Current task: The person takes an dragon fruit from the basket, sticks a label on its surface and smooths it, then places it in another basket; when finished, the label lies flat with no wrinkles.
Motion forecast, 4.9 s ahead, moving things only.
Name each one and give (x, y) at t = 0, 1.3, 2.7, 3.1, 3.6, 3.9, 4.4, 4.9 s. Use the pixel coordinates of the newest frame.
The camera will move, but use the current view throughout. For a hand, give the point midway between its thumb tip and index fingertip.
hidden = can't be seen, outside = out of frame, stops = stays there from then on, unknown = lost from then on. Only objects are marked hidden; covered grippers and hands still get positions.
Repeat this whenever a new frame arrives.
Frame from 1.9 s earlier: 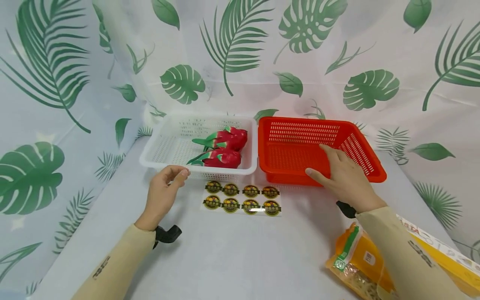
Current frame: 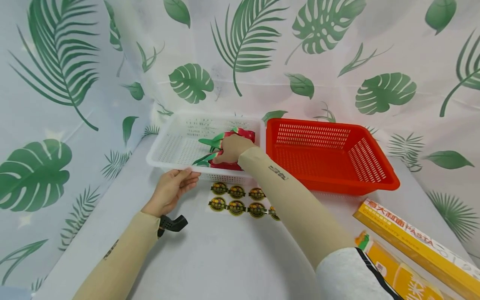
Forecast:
red dragon fruit: (225, 161) (229, 160) (251, 158) (257, 173) (265, 205) (268, 222) (271, 243) (270, 249)
right hand: (229, 161) (233, 158) (260, 153) (265, 170) (273, 201) (278, 217) (280, 239) (280, 246)

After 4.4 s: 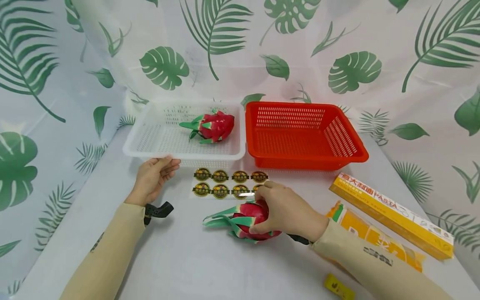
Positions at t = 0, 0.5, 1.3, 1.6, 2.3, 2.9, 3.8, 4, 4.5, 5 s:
round gold and black label: (202, 174) (202, 174) (202, 174) (202, 174) (208, 175) (209, 176) (211, 178) (215, 176) (225, 176) (233, 180)
left hand: (182, 157) (182, 157) (194, 170) (202, 175) (208, 181) (209, 184) (210, 183) (209, 181) (207, 178) (233, 177)
right hand: (262, 217) (262, 223) (260, 208) (261, 199) (261, 184) (230, 173) (221, 174) (224, 171) (233, 171) (242, 177)

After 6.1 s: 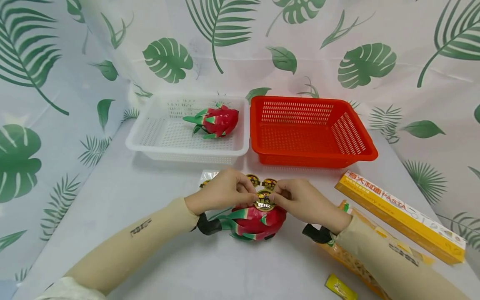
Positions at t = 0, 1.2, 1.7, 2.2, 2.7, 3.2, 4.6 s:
right hand: (281, 201) (278, 203) (282, 207) (284, 210) (287, 209) (283, 210) (287, 209)

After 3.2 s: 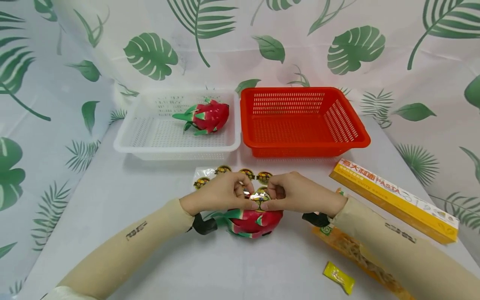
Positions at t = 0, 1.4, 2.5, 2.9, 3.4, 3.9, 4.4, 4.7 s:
red dragon fruit: (254, 219) (254, 219) (254, 221) (252, 217) (252, 179) (267, 136) (288, 116) (294, 111)
round gold and black label: (259, 199) (261, 205) (260, 207) (257, 203) (257, 166) (272, 121) (294, 100) (302, 99)
left hand: (262, 200) (260, 197) (258, 212) (256, 208) (255, 174) (271, 129) (293, 108) (302, 104)
right hand: (277, 204) (281, 203) (314, 153) (323, 146) (325, 144) (326, 146) stops

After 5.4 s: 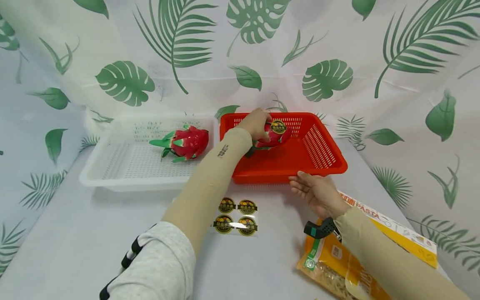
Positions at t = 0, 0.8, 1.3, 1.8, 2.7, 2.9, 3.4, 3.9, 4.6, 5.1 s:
left hand: (279, 131) (275, 132) (278, 124) (262, 138) (166, 182) (158, 180) stops
right hand: (303, 172) (303, 172) (302, 174) (307, 180) (280, 176) (270, 167) (240, 148) (221, 138) (197, 133) (192, 142)

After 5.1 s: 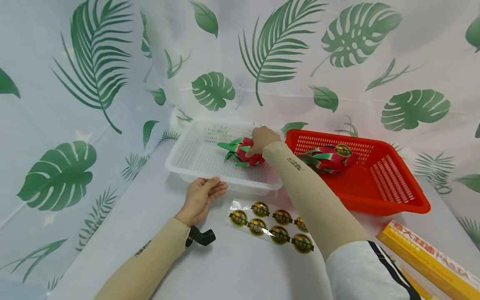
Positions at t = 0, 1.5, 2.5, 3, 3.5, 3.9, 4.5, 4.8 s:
red dragon fruit: (250, 152) (264, 153) (288, 215) (292, 252) (293, 272) (296, 283) (297, 285) (303, 286)
left hand: (228, 179) (228, 178) (228, 178) (227, 178) (228, 178) (227, 178) (228, 178) (240, 188)
right hand: (258, 150) (275, 149) (304, 210) (306, 247) (306, 266) (308, 276) (306, 277) (307, 263)

